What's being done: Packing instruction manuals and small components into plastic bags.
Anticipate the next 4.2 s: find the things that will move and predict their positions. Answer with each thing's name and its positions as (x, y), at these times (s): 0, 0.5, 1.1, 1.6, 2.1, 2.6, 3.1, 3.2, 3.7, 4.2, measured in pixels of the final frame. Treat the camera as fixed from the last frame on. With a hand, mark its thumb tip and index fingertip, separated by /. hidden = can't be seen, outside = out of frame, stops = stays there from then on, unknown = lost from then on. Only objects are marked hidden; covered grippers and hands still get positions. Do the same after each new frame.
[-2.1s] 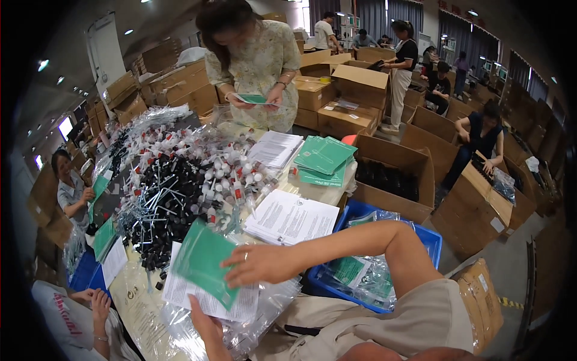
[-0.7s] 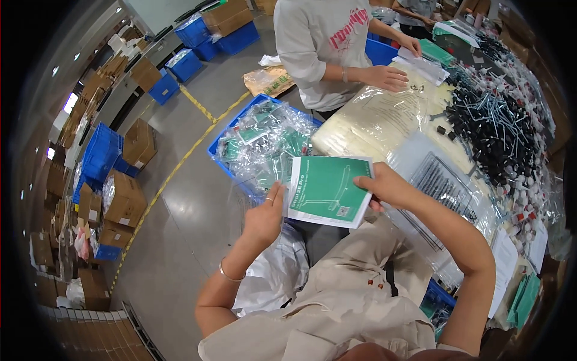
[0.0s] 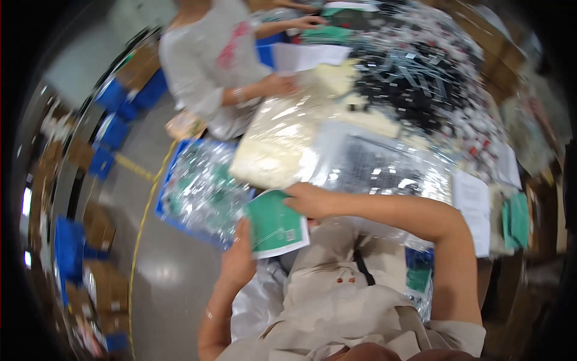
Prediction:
green instruction manual: (273, 222) (271, 235) (252, 233) (251, 230) (254, 225) (253, 220) (256, 218) (257, 218) (255, 224) hidden
white instruction sheet: (277, 231) (278, 244) hidden hidden hidden hidden hidden hidden hidden hidden
clear plastic bag: (233, 221) (255, 221) (251, 230) (248, 222) (251, 219) (251, 217) (254, 219) (254, 219) (252, 222) hidden
handful of small tools and parts: hidden hidden hidden (447, 154) (451, 147) (442, 73) (451, 72) (456, 87) (449, 124) (471, 166)
left hand: (247, 255)/(244, 221) (263, 252)/(261, 215) (232, 240)/(245, 224) (225, 233)/(235, 219) (227, 232)/(235, 217) (225, 229)/(232, 216) (224, 228)/(232, 215) (226, 227)/(233, 215) (224, 227)/(231, 215) (222, 220)/(230, 209)
right hand: (288, 204)/(292, 211) (276, 224)/(277, 236) (315, 206)/(307, 199) (450, 165)/(451, 159) (454, 150)/(455, 146) (440, 80)/(440, 74) (454, 76)/(451, 73) (457, 94)/(453, 89) (451, 135)/(453, 121) (471, 178)/(467, 165)

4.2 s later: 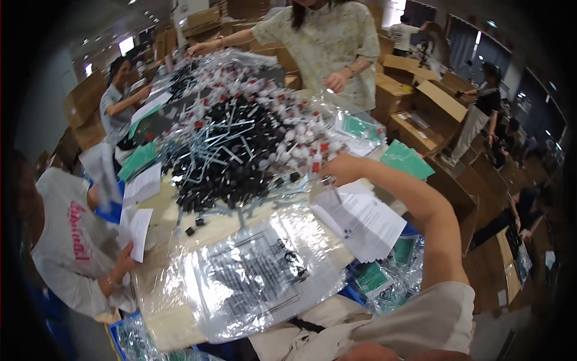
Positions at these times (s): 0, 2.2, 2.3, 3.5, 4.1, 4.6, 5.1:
clear plastic bag: hidden outside outside (224, 355) (221, 358) outside hidden
handful of black plastic parts: hidden hidden hidden (287, 116) (289, 107) (286, 125) (225, 289)
left hand: outside outside outside outside outside/(195, 359) outside unknown
right hand: (333, 186)/(321, 178) (227, 322)/(214, 314) (228, 293)/(216, 284) (282, 122)/(284, 117) (281, 109)/(285, 113) (289, 128)/(290, 122) (220, 312)/(218, 305)

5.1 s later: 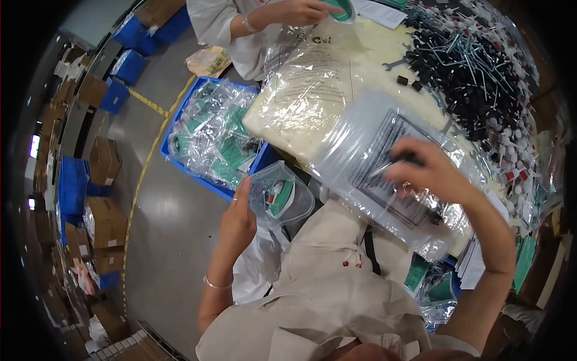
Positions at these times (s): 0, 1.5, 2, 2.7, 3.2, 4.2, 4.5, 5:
green instruction manual: hidden (453, 306) (390, 309) stops
clear plastic bag: hidden (472, 343) (436, 339) stops
right hand: (375, 170)/(375, 160) (478, 352)/(479, 346) (379, 352)/(379, 345) (363, 301)/(367, 290) (407, 276)/(402, 269) (444, 198)/(440, 203) (430, 184)/(432, 190) (425, 187)/(426, 194)

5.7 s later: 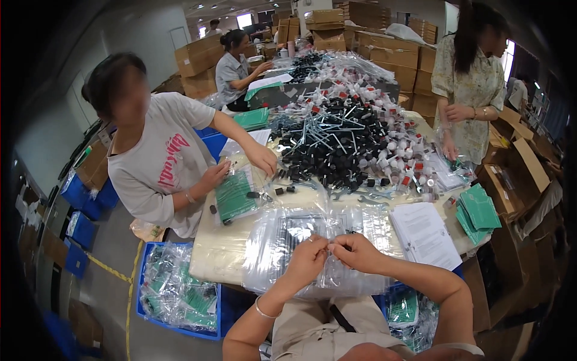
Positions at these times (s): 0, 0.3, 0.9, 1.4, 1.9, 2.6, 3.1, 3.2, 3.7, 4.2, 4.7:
clear plastic bag: (316, 245) (320, 245) (343, 250) (352, 252) (347, 251) (320, 249) (313, 254) (312, 255) (316, 251) (312, 250) (309, 259)
white instruction sheet: (426, 235) (426, 235) (426, 235) (423, 239) (419, 236) (346, 249) (342, 249) (341, 249) (343, 249) (347, 248) (354, 266)
green instruction manual: (480, 207) (480, 207) (480, 207) (480, 207) (480, 207) (480, 207) (481, 209) (481, 209) (480, 208) (484, 204) (342, 233)
left hand: (326, 251)/(325, 246) (281, 247)/(295, 226) (291, 255)/(318, 240) (326, 252)/(355, 240) (325, 251)/(349, 242) (342, 239)/(339, 236) (339, 241)/(338, 239) (339, 241)/(338, 239) (339, 240)/(339, 241) (341, 239)/(342, 239) (321, 231)/(329, 236)
right hand: (332, 249)/(338, 259) (350, 256)/(356, 259) (375, 292)/(372, 280) (436, 285)/(442, 262) (438, 274)/(438, 268) (374, 268)/(371, 259) (470, 226)/(474, 216) (472, 226)/(474, 217) (474, 226)/(476, 219) (480, 216)/(482, 209) (376, 251)/(363, 246)

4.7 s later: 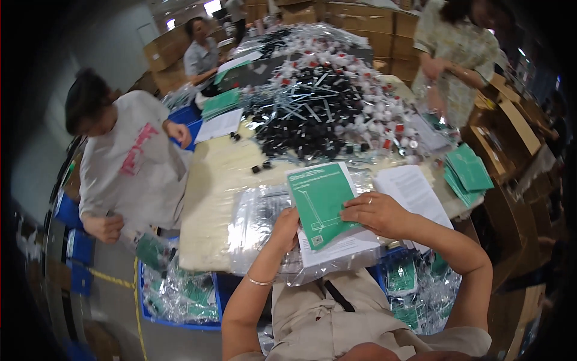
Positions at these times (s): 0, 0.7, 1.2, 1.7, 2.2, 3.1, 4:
clear plastic bag: (293, 235) (272, 244) (254, 253) (226, 264) (203, 315) (204, 320) (216, 298)
white instruction sheet: (343, 236) (282, 218) (271, 239) (239, 246) (193, 296) (248, 323) (238, 309)
green instruction manual: (324, 203) (288, 209) (274, 231) (240, 244) (194, 295) (250, 325) (223, 303)
left hand: (302, 204)/(312, 208) (275, 221)/(277, 215) (260, 238)/(256, 227) (231, 249)/(229, 241) (192, 305)/(196, 304) (222, 335)/(205, 312) (239, 325)/(224, 296)
right hand: (362, 219)/(346, 215) (342, 216)/(328, 205) (307, 220)/(299, 202) (277, 224)/(270, 211) (220, 287)/(219, 276) (258, 296)/(264, 298) (240, 301)/(242, 308)

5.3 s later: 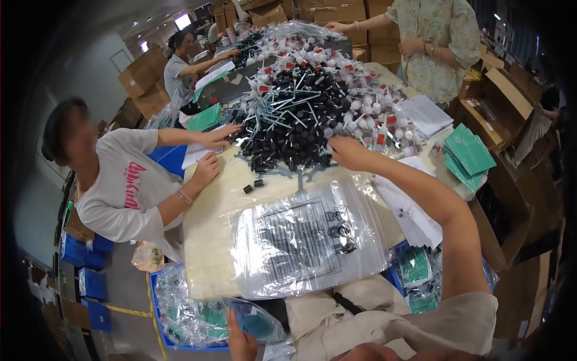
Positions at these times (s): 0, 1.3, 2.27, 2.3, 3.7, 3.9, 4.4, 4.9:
clear plastic bag: (248, 320) (251, 320) (236, 324) (235, 324) (234, 330) (236, 340) (252, 328) (256, 319)
green instruction manual: (252, 324) (253, 323) (241, 325) (239, 324) (232, 333) (229, 342) (253, 330) (256, 319)
handful of small tools and parts: (331, 147) (319, 94) (315, 154) (316, 152) (258, 306) (264, 323) hidden hidden
left hand: (245, 338)/(233, 312) (236, 333)/(222, 319) (231, 340)/(216, 320) (232, 340)/(216, 320) (240, 347)/(217, 324) (255, 346)/(232, 323) (237, 351)/(223, 328) (240, 339)/(230, 312)
right hand: (336, 152)/(335, 147) (319, 106)/(320, 97) (320, 164)/(314, 154) (321, 163)/(314, 153) (255, 309)/(255, 311) (250, 329)/(255, 331) (272, 290)/(266, 284) (373, 136)/(377, 118)

